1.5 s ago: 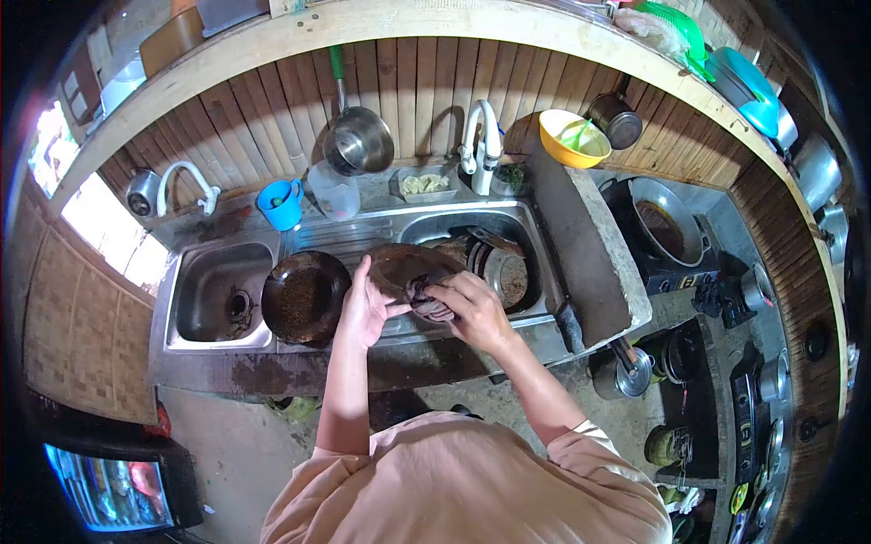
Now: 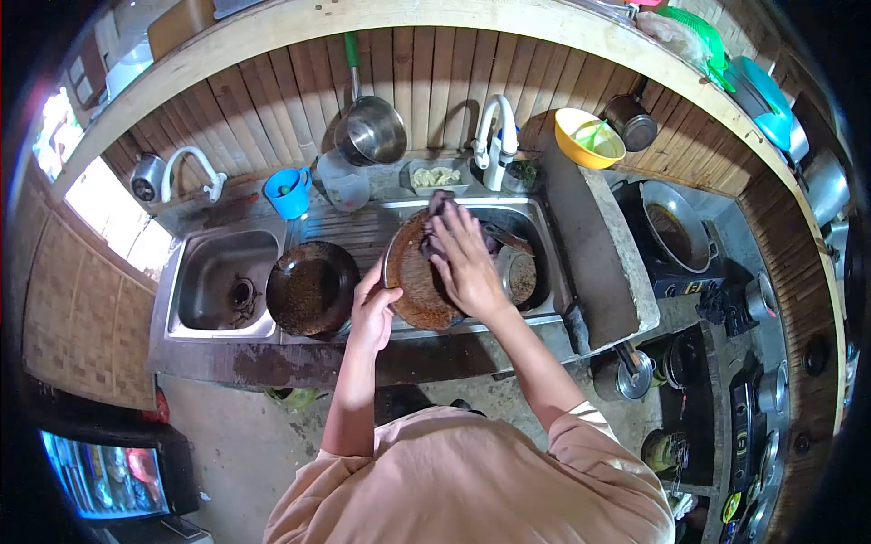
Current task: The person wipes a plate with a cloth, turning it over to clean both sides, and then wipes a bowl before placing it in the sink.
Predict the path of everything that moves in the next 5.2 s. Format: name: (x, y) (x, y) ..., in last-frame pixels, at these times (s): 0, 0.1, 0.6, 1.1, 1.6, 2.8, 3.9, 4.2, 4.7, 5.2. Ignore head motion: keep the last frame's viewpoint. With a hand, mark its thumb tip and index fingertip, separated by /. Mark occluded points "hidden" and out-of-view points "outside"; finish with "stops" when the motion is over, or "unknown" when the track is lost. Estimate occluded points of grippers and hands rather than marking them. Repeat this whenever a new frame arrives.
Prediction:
dark striped cloth: (440, 222) (412, 234) (418, 235) (426, 228) (381, 283) (325, 263) (500, 256) (542, 257) stops
brown wood-grain plate: (427, 271) (437, 266) (432, 274) (379, 274) (330, 296) (310, 286) stops
left hand: (397, 291)/(391, 249) (395, 275)/(391, 242) (388, 275)/(386, 247) (326, 276)/(323, 251) (285, 307)/(273, 296) (319, 284)/(302, 254) (495, 268)/(491, 243) (497, 227)/(490, 219) (489, 229)/(479, 227) (492, 231)/(481, 223)
right hand: (435, 260)/(435, 220) (413, 278)/(407, 236) (418, 280)/(413, 241) (424, 253)/(432, 216) (371, 284)/(372, 262) (334, 292)/(326, 250) (502, 291)/(502, 251) (540, 286)/(540, 250) stops

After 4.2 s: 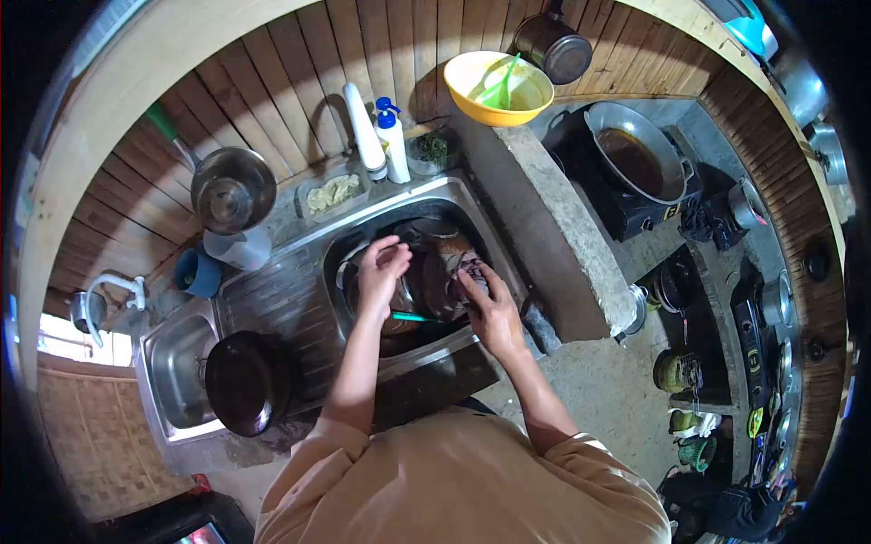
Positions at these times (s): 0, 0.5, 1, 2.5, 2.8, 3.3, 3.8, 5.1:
dark striped cloth: (467, 276) (473, 270) (471, 277) (302, 336) (294, 335) (299, 343) (343, 329) (316, 377)
dark brown wood-grain plate: (430, 230) (430, 230) (427, 230) (337, 341) (328, 353) (326, 361) (328, 354) (305, 325)
left hand: (404, 250)/(396, 238) (408, 234)/(398, 233) (410, 239)/(397, 230) (312, 377)/(308, 352) (305, 387)/(299, 366) (297, 400)/(292, 379) (302, 403)/(294, 376) (274, 384)/(261, 360)
right hand: (476, 310)/(461, 272) (482, 302)/(470, 263) (480, 311)/(470, 269) (316, 374)/(294, 347) (305, 363)/(287, 338) (303, 366)/(290, 342) (349, 341)/(339, 315) (348, 407)/(316, 403)

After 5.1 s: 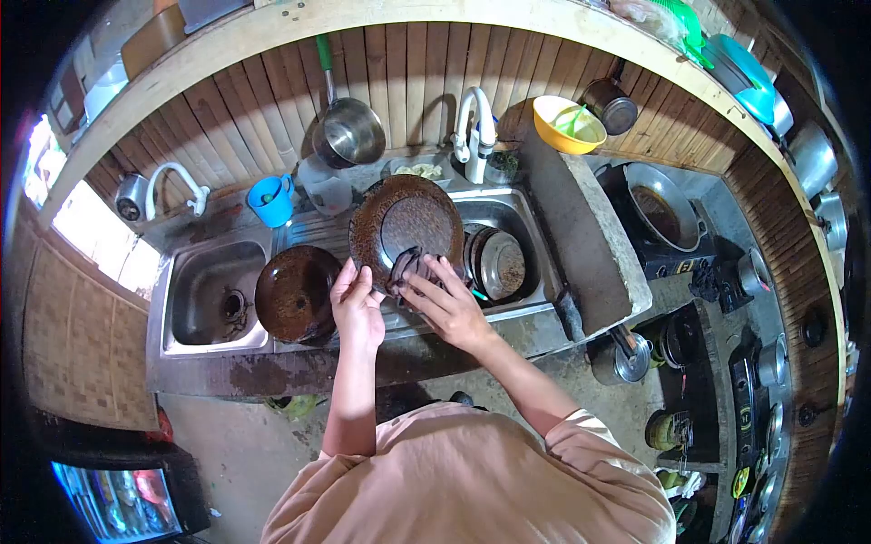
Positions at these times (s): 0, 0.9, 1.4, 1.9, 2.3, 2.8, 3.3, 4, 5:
dark striped cloth: (408, 271) (437, 214) (436, 237) (463, 231) (466, 261) (438, 297) (419, 234) (433, 224) (435, 243)
dark brown wood-grain plate: (407, 233) (423, 258) (404, 252) (419, 269) (413, 266) (415, 244) (411, 249) (421, 256) (412, 249)
left hand: (366, 267)/(355, 250) (391, 277)/(389, 255) (349, 272)/(350, 256) (359, 275)/(359, 259) (358, 255)/(358, 245) (380, 258)/(379, 244) (378, 276)/(361, 244) (390, 287)/(378, 248) (378, 277)/(358, 235)
right hand: (421, 311)/(403, 290) (431, 244)/(433, 215) (439, 270)/(436, 239) (455, 241)/(462, 202) (447, 272)/(451, 245) (446, 293)/(433, 277) (429, 283)/(413, 245) (434, 250)/(419, 215) (449, 271)/(426, 242)

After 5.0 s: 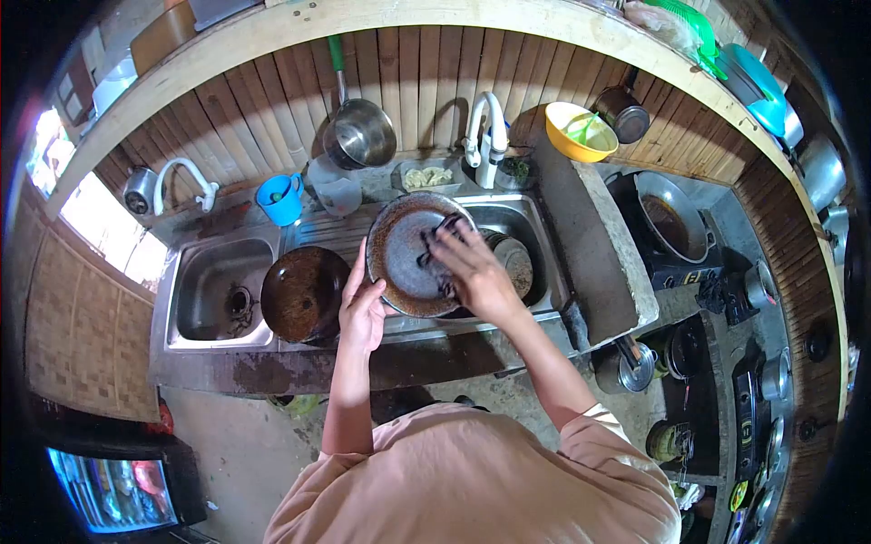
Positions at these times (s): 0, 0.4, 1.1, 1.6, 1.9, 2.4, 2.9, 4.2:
dark striped cloth: (444, 249) (416, 264) (472, 241) (433, 249) (384, 256) (359, 256) (341, 270) (419, 294)
dark brown wood-grain plate: (421, 254) (433, 258) (430, 280) (386, 283) (344, 295) (319, 296) (304, 286) (300, 287)
left hand: (385, 282)/(366, 239) (392, 287)/(373, 240) (382, 299)/(374, 253) (340, 291)/(319, 266) (311, 323)/(284, 301) (331, 352)/(298, 320) (309, 337)/(277, 304) (428, 299)/(422, 278)
right hand: (456, 277)/(434, 248) (426, 304)/(407, 270) (466, 256)/(467, 220) (426, 256)/(427, 232) (379, 266)/(376, 246) (353, 266)/(353, 245) (339, 281)/(334, 253) (431, 321)/(422, 272)

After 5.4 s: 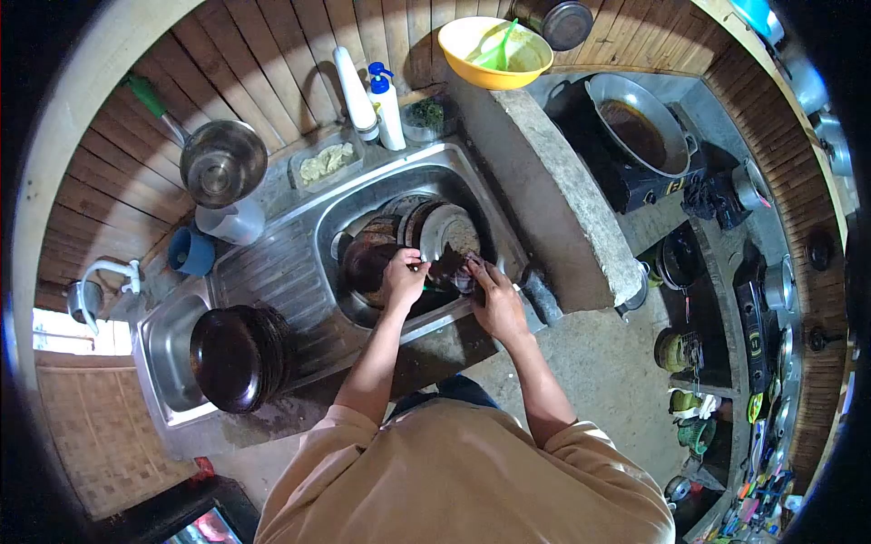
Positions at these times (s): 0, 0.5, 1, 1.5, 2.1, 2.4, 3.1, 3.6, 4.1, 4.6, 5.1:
dark striped cloth: (465, 276) (474, 268) (415, 236) (329, 264) (302, 284) (309, 323) (355, 300) (360, 276) (356, 280) (363, 262) (369, 331)
worn gray-brown plate: (449, 239) (452, 243) (433, 245) (374, 264) (333, 295) (300, 307) (308, 319) (346, 323) (325, 304) (313, 296) (313, 323)
left hand: (428, 264)/(417, 254) (429, 255)/(425, 244) (408, 263)/(407, 246) (342, 297)/(337, 274) (305, 321)/(303, 299) (273, 333)/(270, 310) (270, 348)/(267, 327) (298, 348)/(293, 323) (278, 339)/(270, 313) (263, 334)/(254, 310) (261, 320)/(262, 296)
right hand: (478, 302)/(472, 260) (483, 296)/(482, 253) (427, 278)/(410, 242) (352, 311)/(318, 292) (324, 320)/(291, 293) (334, 354)/(296, 338) (373, 331)/(353, 303) (370, 300)/(349, 265) (374, 303)/(356, 270) (386, 291)/(368, 257) (363, 343)/(339, 307)

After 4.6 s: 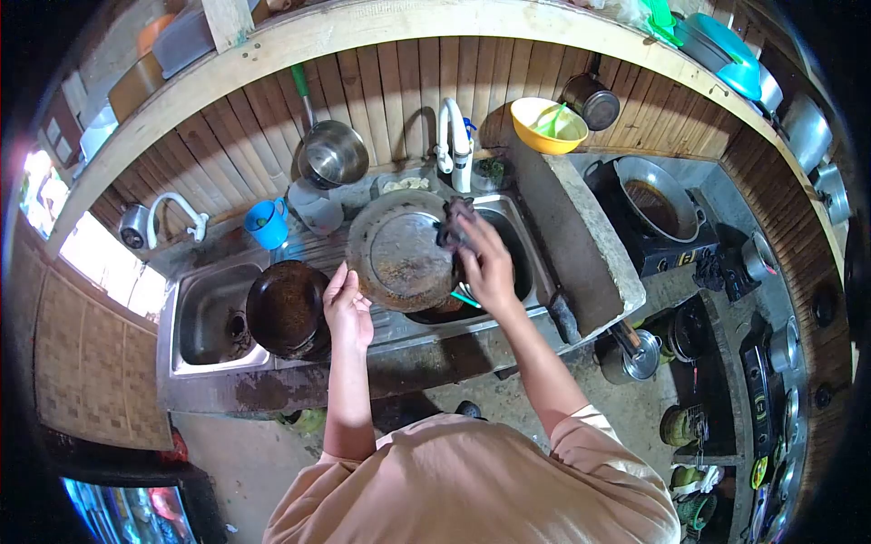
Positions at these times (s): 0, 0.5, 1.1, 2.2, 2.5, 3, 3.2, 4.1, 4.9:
dark striped cloth: (455, 226) (452, 266) (452, 275) (434, 235) (382, 278) (372, 260) (385, 273) (352, 282) (311, 284)
worn gray-brown plate: (404, 250) (400, 267) (405, 264) (416, 269) (407, 262) (406, 266) (384, 265) (296, 311) (275, 307)
left hand: (352, 269)/(347, 254) (350, 262)/(350, 253) (371, 272)/(377, 259) (371, 267)/(368, 244) (351, 258)/(353, 239) (346, 261)/(348, 241) (323, 265)/(326, 245) (261, 329)/(246, 320) (266, 331)/(243, 320)
right hand: (464, 252)/(461, 220) (443, 278)/(437, 242) (453, 285)/(440, 259) (442, 263)/(430, 229) (402, 317)/(381, 286) (379, 298)/(364, 265) (407, 309)/(381, 287) (345, 301)/(344, 285) (310, 306)/(308, 272)

